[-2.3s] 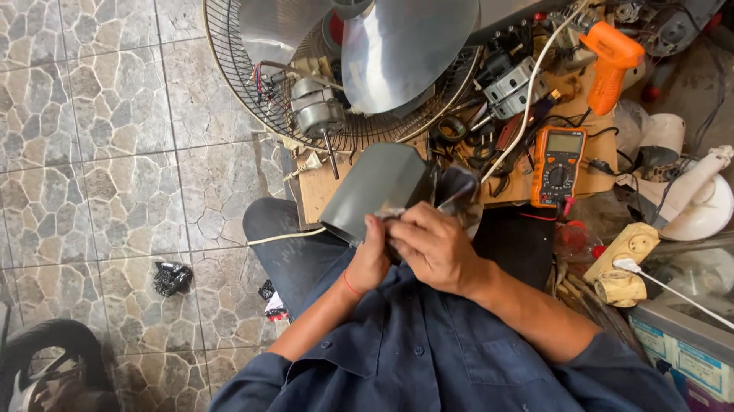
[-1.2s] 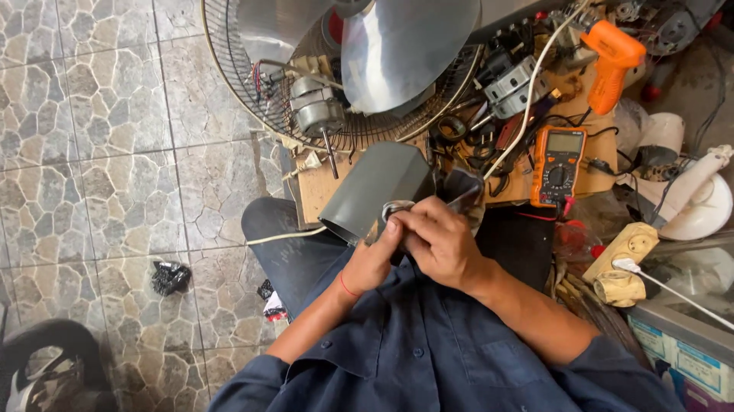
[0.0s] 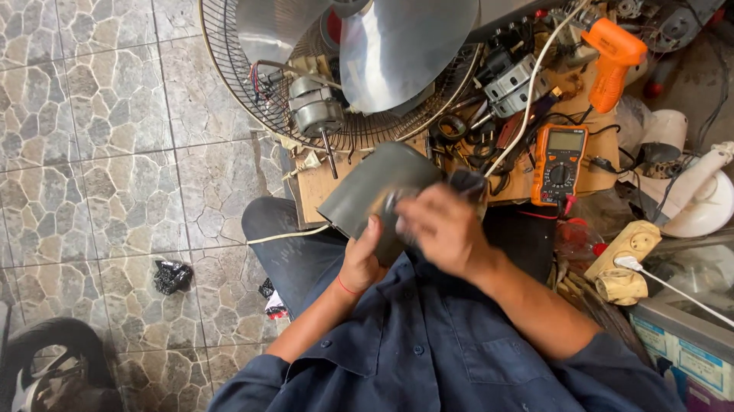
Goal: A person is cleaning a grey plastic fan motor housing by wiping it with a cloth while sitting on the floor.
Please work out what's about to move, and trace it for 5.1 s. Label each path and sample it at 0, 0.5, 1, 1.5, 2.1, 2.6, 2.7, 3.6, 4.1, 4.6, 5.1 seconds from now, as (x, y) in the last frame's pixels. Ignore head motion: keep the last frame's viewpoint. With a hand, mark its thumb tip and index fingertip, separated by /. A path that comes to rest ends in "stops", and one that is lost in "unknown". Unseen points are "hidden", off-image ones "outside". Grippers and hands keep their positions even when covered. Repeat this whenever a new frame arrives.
plaid cloth rag: (459, 190) (429, 181) (454, 190) (454, 211) (430, 183) (455, 195) (454, 200) (435, 178) (455, 187) (455, 198) (441, 173)
left hand: (369, 217)/(394, 209) (327, 229)/(393, 184) (329, 221)/(392, 189) (322, 219)/(392, 214) (316, 217)/(388, 187) (367, 213)/(406, 211) (360, 216)/(408, 215) (316, 220)/(376, 179) (346, 217)/(400, 197) (336, 225)/(395, 207) (325, 225)/(389, 191)
right hand: (399, 219)/(393, 208) (429, 178)/(423, 165) (393, 222)/(385, 210) (383, 255)/(369, 245) (431, 178)/(422, 167) (387, 233)/(377, 227) (395, 229)/(383, 222) (413, 196)/(403, 184) (399, 217)/(384, 205) (393, 233)/(378, 225) (416, 189)/(406, 178)

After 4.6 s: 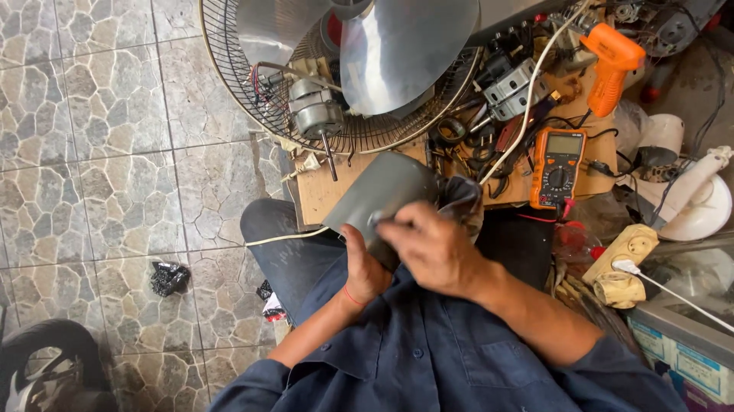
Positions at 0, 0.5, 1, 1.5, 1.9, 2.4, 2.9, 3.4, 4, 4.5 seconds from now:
plaid cloth rag: (456, 203) (443, 178) (439, 175) (459, 198) (458, 198) (456, 217) (437, 184) (432, 185) (462, 201) (434, 178)
left hand: (337, 228)/(396, 211) (326, 229)/(391, 195) (338, 221)/(396, 198) (346, 222)/(387, 196) (340, 227)/(381, 197) (330, 231)/(380, 205) (333, 223)/(385, 180) (337, 224)/(387, 188) (372, 223)/(398, 204) (337, 233)/(386, 198)
right hand: (394, 237)/(379, 229) (418, 194)/(408, 183) (423, 189)/(413, 178) (399, 228)/(387, 220) (398, 225)/(387, 217) (381, 258)/(370, 253) (421, 199)/(412, 190) (435, 185)/(424, 172) (409, 229)/(395, 221) (439, 177)/(428, 164)

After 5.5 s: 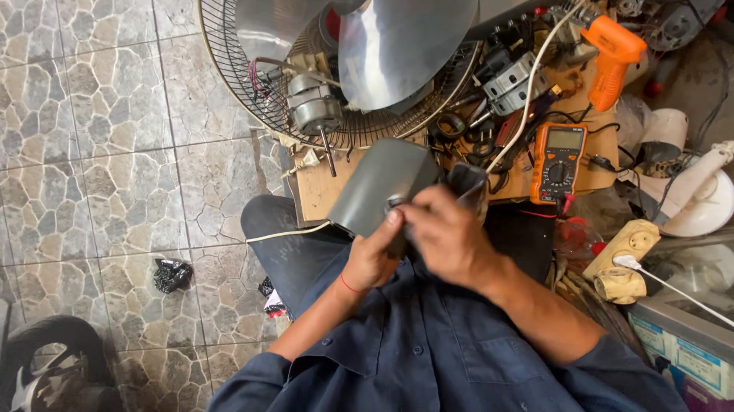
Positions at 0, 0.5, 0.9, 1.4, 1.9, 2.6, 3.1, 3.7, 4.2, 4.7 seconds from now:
grey plastic fan motor housing: (382, 192) (379, 197) (379, 195) (381, 205) (382, 200) (385, 210) (381, 191) stops
plaid cloth rag: (462, 187) (462, 194) (464, 191) (432, 180) (460, 194) (431, 169) (456, 196) (429, 173) (460, 194) (457, 202)
left hand: (387, 211)/(404, 205) (335, 209)/(396, 193) (349, 213)/(402, 195) (347, 219)/(395, 198) (323, 215)/(381, 191) (312, 224)/(388, 196) (337, 212)/(389, 185) (389, 243)/(375, 212) (336, 223)/(404, 202) (329, 229)/(383, 195)
right hand: (406, 221)/(399, 217) (401, 224)/(393, 208) (409, 212)/(399, 198) (431, 177)/(423, 164) (401, 223)/(389, 216) (434, 173)/(423, 162) (398, 229)/(383, 223) (436, 170)/(423, 157) (400, 228)/(384, 215) (392, 236)/(378, 226)

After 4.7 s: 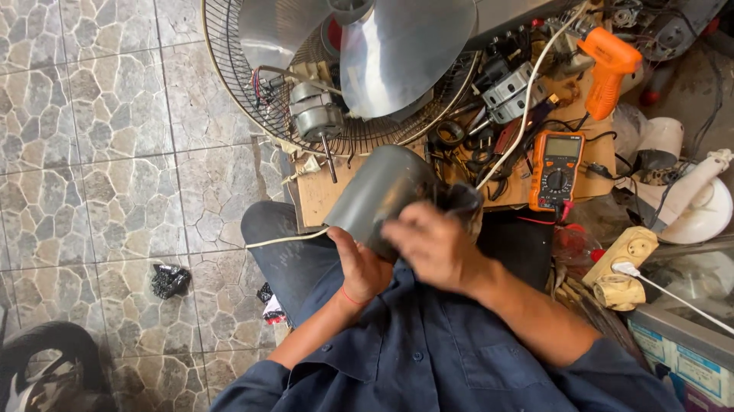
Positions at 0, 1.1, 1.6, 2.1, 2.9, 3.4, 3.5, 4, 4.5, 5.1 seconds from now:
grey plastic fan motor housing: (380, 198) (373, 198) (377, 203) (379, 211) (380, 214) (376, 208) (381, 203) (383, 208) (376, 211) (385, 205)
plaid cloth rag: (459, 205) (453, 216) (461, 196) (431, 177) (427, 185) (462, 193) (454, 217) (467, 212) (423, 190) (457, 216)
left hand: (331, 232)/(384, 197) (323, 232)/(377, 212) (357, 232)/(403, 214) (335, 239)/(405, 213) (335, 232)/(399, 213) (343, 228)/(402, 212) (330, 230)/(392, 221) (339, 232)/(393, 208) (335, 231)/(400, 212) (330, 238)/(390, 212)
right hand: (394, 239)/(380, 229) (389, 260)/(372, 259) (410, 209)/(398, 198) (436, 175)/(425, 163) (432, 182)/(420, 173) (407, 207)/(398, 197) (384, 258)/(374, 258) (395, 235)/(385, 228) (422, 182)/(412, 171) (392, 250)/(378, 246)

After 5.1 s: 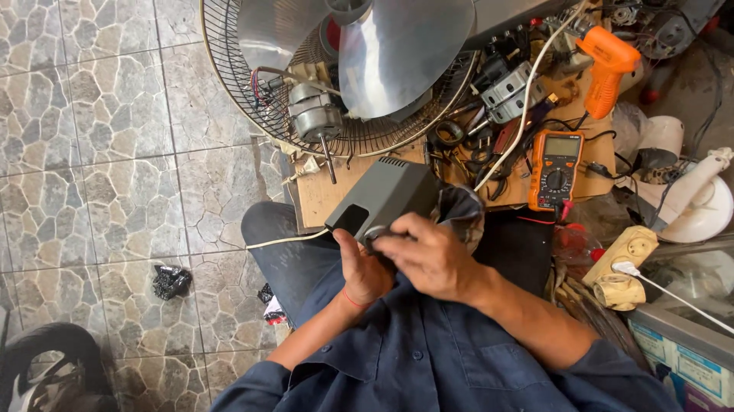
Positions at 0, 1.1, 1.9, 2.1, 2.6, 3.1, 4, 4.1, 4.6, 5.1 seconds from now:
plaid cloth rag: (456, 214) (457, 212) (457, 215) (433, 175) (463, 188) (460, 196) (463, 185) (460, 206) (426, 184) (444, 182)
left hand: (329, 237)/(389, 211) (333, 229)/(385, 201) (337, 221)/(386, 196) (342, 219)/(399, 196) (337, 206)/(390, 187) (383, 221)/(392, 224) (349, 216)/(406, 229) (343, 222)/(404, 235) (358, 237)/(404, 205) (396, 245)/(376, 210)
right hand: (391, 248)/(377, 245) (387, 251)/(374, 248) (386, 250)/(372, 247) (438, 168)/(428, 159) (412, 206)/(403, 197) (406, 228)/(393, 222) (413, 207)/(398, 194) (394, 238)/(380, 234) (429, 180)/(414, 169) (423, 194)/(410, 184)

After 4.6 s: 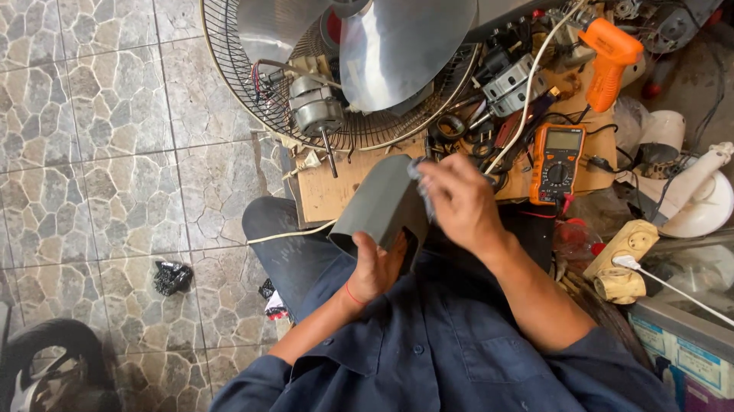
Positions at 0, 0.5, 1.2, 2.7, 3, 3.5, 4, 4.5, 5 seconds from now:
grey plastic fan motor housing: (382, 212) (382, 207) (378, 214) (376, 209) (375, 208) (381, 207) (392, 202) (388, 210) (396, 218)
plaid cloth rag: (425, 184) (443, 182) (425, 190) (425, 194) (419, 195) (461, 200) (464, 211) (449, 213) (459, 202)
left hand: (358, 237)/(403, 205) (396, 245)/(376, 210) (358, 235)/(394, 218) (371, 233)/(406, 224) (368, 231)/(396, 212) (352, 234)/(393, 213) (362, 233)/(393, 216) (344, 209)/(364, 198) (333, 202)/(364, 195)
right hand: (428, 180)/(414, 169) (422, 194)/(409, 185) (425, 191)/(414, 183) (416, 195)/(407, 180) (416, 193)/(405, 177) (403, 229)/(387, 217) (402, 237)/(386, 229) (448, 188)/(436, 178) (457, 191)/(448, 182)

